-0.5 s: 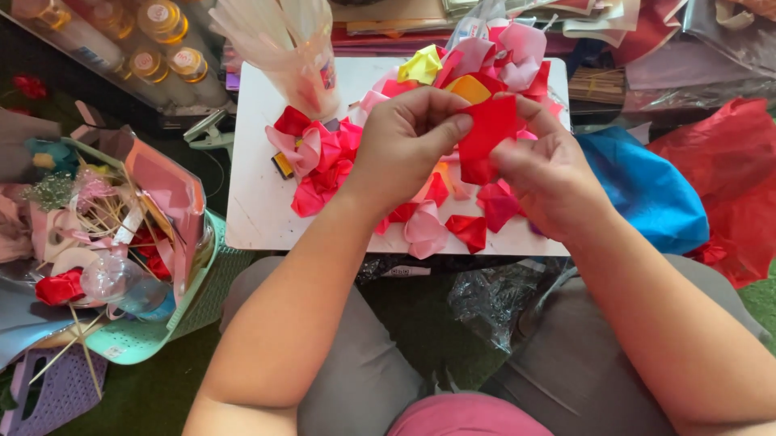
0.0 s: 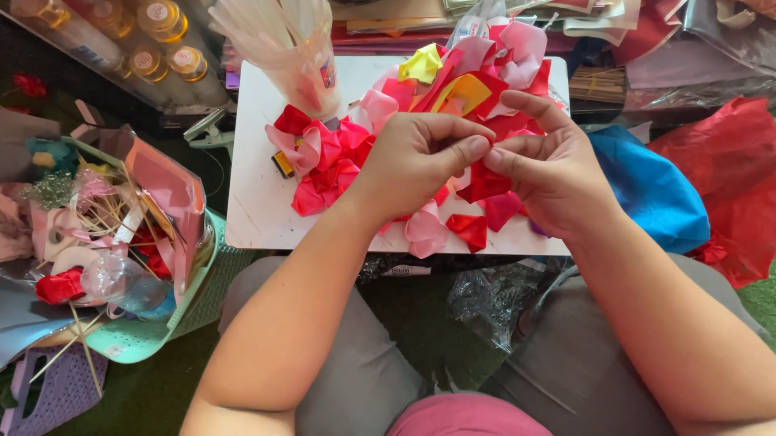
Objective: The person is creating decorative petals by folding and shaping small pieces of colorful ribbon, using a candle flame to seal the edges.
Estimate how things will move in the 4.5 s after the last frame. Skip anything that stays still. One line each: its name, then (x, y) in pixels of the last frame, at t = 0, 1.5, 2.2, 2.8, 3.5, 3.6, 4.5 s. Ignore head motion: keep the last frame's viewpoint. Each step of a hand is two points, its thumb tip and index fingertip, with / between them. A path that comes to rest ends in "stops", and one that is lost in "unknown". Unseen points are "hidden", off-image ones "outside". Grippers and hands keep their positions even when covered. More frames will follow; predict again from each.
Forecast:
red ribbon petal: (487, 172) (443, 150) (435, 160) (454, 149) hidden hidden hidden
left hand: (486, 146)/(494, 139) (423, 107)/(424, 79) (411, 112)/(416, 79) (450, 122)/(444, 126) (359, 146)/(350, 112) (353, 136)/(345, 97) (343, 144)/(336, 94)
right hand: (497, 155)/(501, 100) (446, 133)/(471, 93) (438, 142)/(452, 96) (458, 124)/(494, 67) (457, 160)/(457, 134) (456, 158)/(454, 141) (467, 158)/(468, 140)

